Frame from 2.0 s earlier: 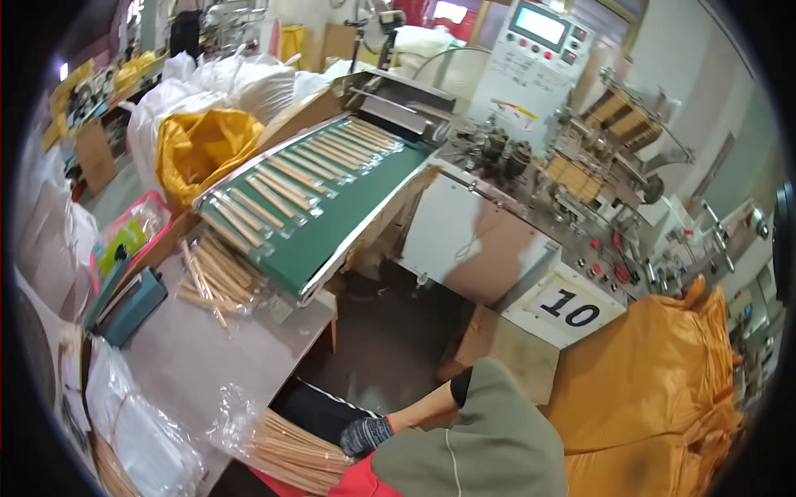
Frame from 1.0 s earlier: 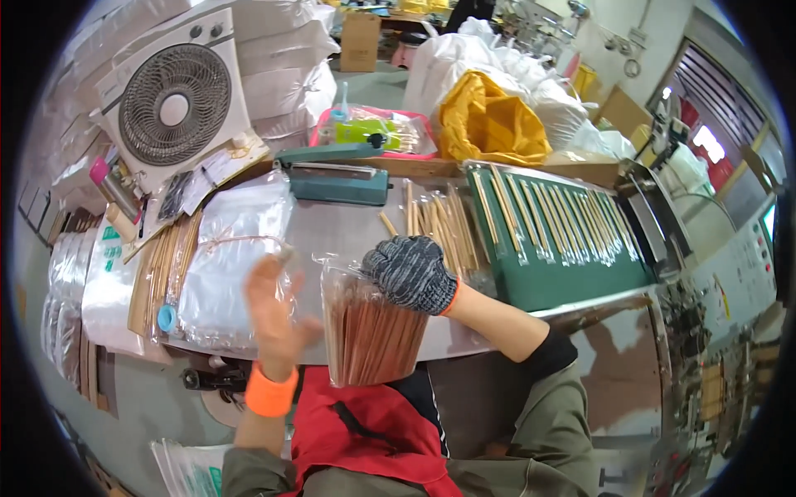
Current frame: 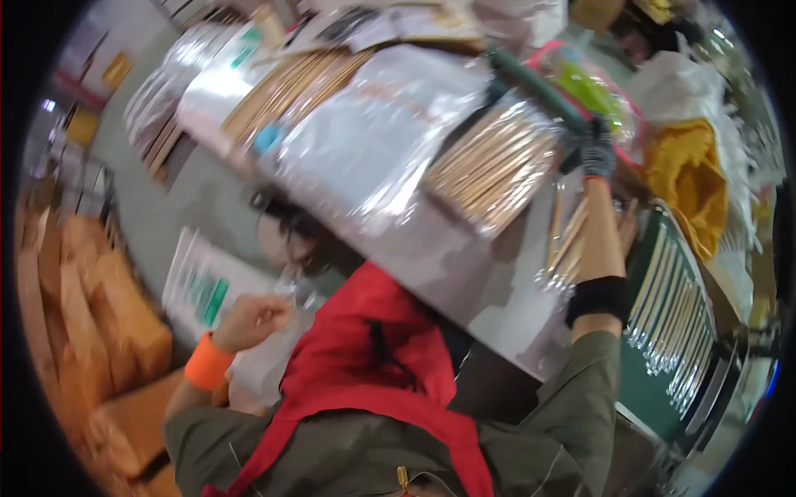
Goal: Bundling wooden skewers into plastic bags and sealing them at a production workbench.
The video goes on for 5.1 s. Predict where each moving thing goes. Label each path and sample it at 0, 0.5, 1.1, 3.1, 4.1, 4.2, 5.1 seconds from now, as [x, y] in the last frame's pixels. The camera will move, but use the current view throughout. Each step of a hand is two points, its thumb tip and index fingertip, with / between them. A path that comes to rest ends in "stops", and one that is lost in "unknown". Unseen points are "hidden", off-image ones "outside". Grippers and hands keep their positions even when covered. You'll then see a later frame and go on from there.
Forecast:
clear bag filled with wooden skewers: [495, 164] [545, 161] [273, 318] hidden hidden hidden hidden
large translucent plastic sack: [274, 354] [300, 318] [273, 364] hidden [335, 311] stops
bunch of wrapped wooden skewers: [572, 242] [572, 242] [572, 242] [596, 235] [525, 210] [507, 206] [518, 222]
left hand: [292, 326]/[291, 321] [266, 383]/[261, 373] [255, 397]/[253, 394] [586, 249]/[588, 221] [524, 244]/[521, 201] [503, 235]/[497, 193] outside
right hand: [586, 127]/[595, 119] [506, 150]/[517, 144] [292, 317]/[283, 298] [563, 284]/[580, 273] [528, 224]/[551, 209] [508, 222]/[531, 203] [578, 221]/[584, 215]

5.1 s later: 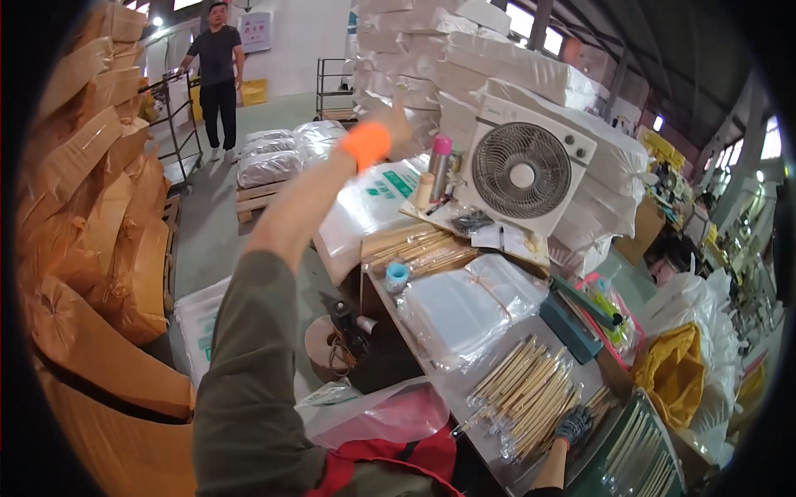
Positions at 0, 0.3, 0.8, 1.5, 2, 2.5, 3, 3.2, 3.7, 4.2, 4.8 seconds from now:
bunch of wrapped wooden skewers: [525, 395] [525, 395] [526, 402] [528, 400] [531, 405] [418, 458] [411, 465] [421, 472] [413, 458] [413, 451] [412, 451]
clear plastic bag: hidden hidden hidden hidden hidden hidden hidden hidden [452, 318] [477, 372] [485, 423]
left hand: [403, 118]/[393, 91] [424, 131]/[424, 123] [497, 390]/[503, 354] [486, 422]/[520, 393] [550, 377]/[545, 367] [444, 445]/[452, 410] [455, 454]/[464, 439] [468, 460]/[467, 431] [442, 312]/[440, 309] [464, 389]/[464, 392] [423, 418]/[435, 403]
right hand: [571, 401]/[577, 398] [567, 413]/[569, 412] [624, 436]/[637, 432] [594, 421]/[610, 416] [560, 392]/[563, 394] [462, 466]/[472, 460] [475, 440]/[489, 422] [466, 430]/[482, 413] [473, 426]/[470, 419] [456, 408]/[455, 404] [425, 484]/[450, 478]

